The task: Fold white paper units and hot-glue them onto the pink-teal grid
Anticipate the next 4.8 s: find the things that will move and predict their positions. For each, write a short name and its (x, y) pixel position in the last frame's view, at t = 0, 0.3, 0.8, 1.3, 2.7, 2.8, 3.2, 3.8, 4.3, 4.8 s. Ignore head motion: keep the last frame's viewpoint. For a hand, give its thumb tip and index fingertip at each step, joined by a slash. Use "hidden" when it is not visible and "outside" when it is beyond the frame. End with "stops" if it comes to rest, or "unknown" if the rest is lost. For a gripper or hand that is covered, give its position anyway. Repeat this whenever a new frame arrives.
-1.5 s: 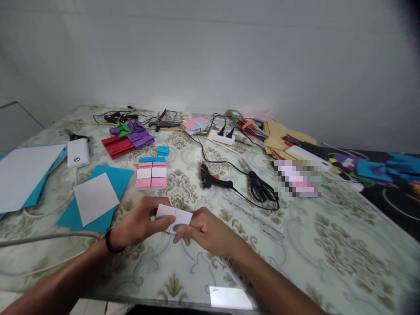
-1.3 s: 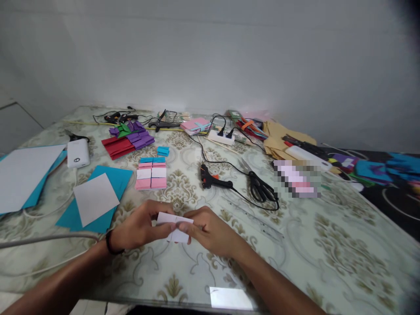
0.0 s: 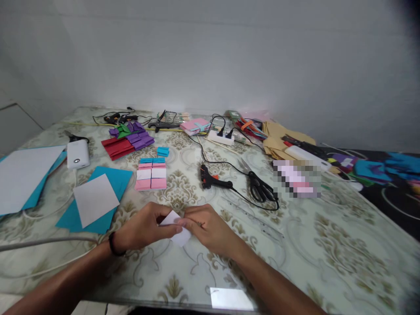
small folded white paper: (176, 227) (177, 233) (179, 224) (181, 224) (175, 204) (175, 204) (173, 205) (180, 201) (179, 200) (180, 204)
left hand: (182, 227)/(169, 235) (186, 230)/(164, 235) (185, 226)/(181, 232) (185, 225)/(183, 231) (172, 204)/(176, 194) (172, 205)/(177, 195) (172, 207)/(174, 199) (179, 221)/(181, 209) (175, 211)/(175, 215) (176, 212)/(169, 217)
right hand: (175, 218)/(195, 235) (173, 227)/(199, 237) (174, 231)/(189, 250) (182, 216)/(197, 241) (183, 216)/(174, 212) (182, 216)/(175, 212) (177, 222)/(174, 217) (185, 211)/(183, 211) (185, 209)/(185, 213) (186, 209)/(192, 215)

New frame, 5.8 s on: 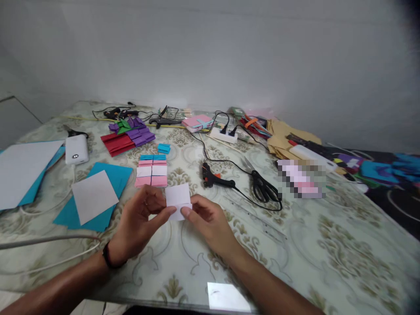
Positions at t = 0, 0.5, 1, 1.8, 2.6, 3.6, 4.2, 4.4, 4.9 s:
small folded white paper: (178, 200) (177, 209) (176, 215) (178, 214) (177, 213) (174, 218) (179, 212) (177, 209) (180, 214)
left hand: (175, 207)/(162, 203) (181, 216)/(179, 212) unknown
right hand: (182, 207)/(183, 210) (181, 211)/(184, 219) (181, 212)/(185, 220) (182, 208)/(186, 216) (183, 205)/(184, 212) (177, 215)/(189, 226) (182, 209)/(190, 219) (182, 209)/(192, 219) (186, 205)/(191, 211)

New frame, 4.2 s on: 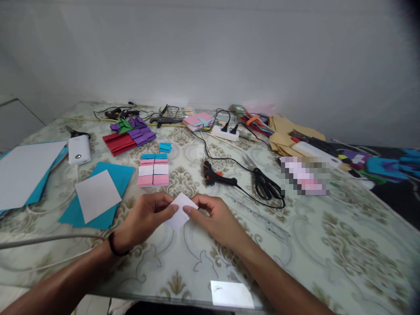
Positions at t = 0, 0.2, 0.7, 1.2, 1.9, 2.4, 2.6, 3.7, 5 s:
small folded white paper: (180, 210) (179, 207) (182, 212) (180, 213) (177, 210) (177, 204) (178, 198) (180, 201) (177, 209)
left hand: (180, 205)/(177, 213) (178, 201)/(175, 211) (181, 210)/(173, 217) (181, 209)/(174, 218) (180, 208)/(178, 213) (182, 212)/(182, 211) (180, 209)/(176, 195) (181, 209)/(182, 214) (181, 209)/(178, 189)
right hand: (184, 207)/(192, 217) (184, 207)/(194, 217) (188, 203)/(193, 209) (186, 208)/(194, 220) (178, 226)/(176, 223) (181, 216)/(180, 218) (182, 213)/(180, 214) (187, 205)/(186, 210) (184, 205)/(187, 205)

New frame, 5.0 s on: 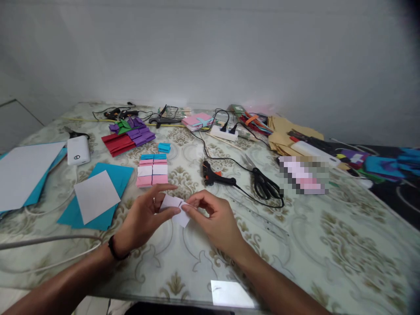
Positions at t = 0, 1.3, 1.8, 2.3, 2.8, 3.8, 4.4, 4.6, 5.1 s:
small folded white paper: (176, 209) (180, 213) (179, 217) (180, 218) (179, 211) (177, 208) (176, 205) stops
left hand: (179, 209)/(177, 190) (178, 207)/(180, 208) (181, 210)/(183, 211) (178, 209)/(181, 212) (177, 204)/(177, 212) (178, 202)/(175, 212) (176, 200)/(174, 208) stops
right hand: (183, 205)/(185, 206) (180, 207)/(184, 211) (178, 207)/(184, 213) (181, 208)/(184, 214) (179, 207)/(185, 216) (181, 203)/(189, 211) (179, 215)/(181, 201) (182, 209)/(183, 203) (185, 202)/(184, 211)

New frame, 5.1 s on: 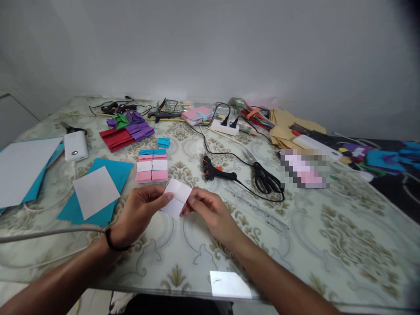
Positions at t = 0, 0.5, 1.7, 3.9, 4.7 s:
small folded white paper: (176, 199) (178, 202) (174, 207) (178, 202) (181, 211)
left hand: (174, 194)/(174, 201) (177, 197)/(177, 204) (176, 203)/(176, 210) (183, 207)/(181, 213) (181, 208)/(173, 220)
right hand: (185, 197)/(184, 206) (181, 199)/(188, 203) (179, 205)/(189, 212) (179, 204)/(182, 212) (184, 202)/(190, 209)

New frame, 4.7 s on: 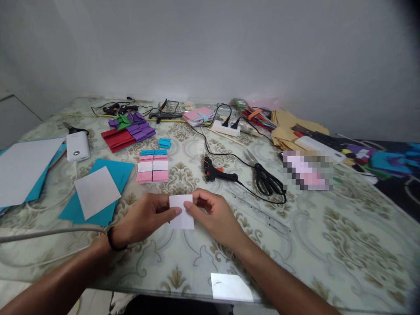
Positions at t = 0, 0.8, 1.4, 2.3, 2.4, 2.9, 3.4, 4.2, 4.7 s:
small folded white paper: (181, 212) (177, 210) (181, 208) (181, 211) (180, 209) (178, 205) (175, 204) (180, 210) (178, 220)
left hand: (181, 209)/(173, 221) (178, 204)/(167, 218) (179, 208)/(178, 212) (177, 209)/(176, 214) (176, 209)/(174, 215) (176, 203)/(167, 214) (176, 202)/(172, 211) (182, 212)/(182, 218) (181, 220)/(182, 231)
right hand: (184, 203)/(191, 211) (185, 202)/(188, 207) (187, 208)/(188, 210) (191, 210)/(193, 213) (190, 208)/(193, 212) (188, 202)/(192, 208) (186, 203)/(188, 208) (185, 208)/(185, 213) (186, 217)/(185, 223)

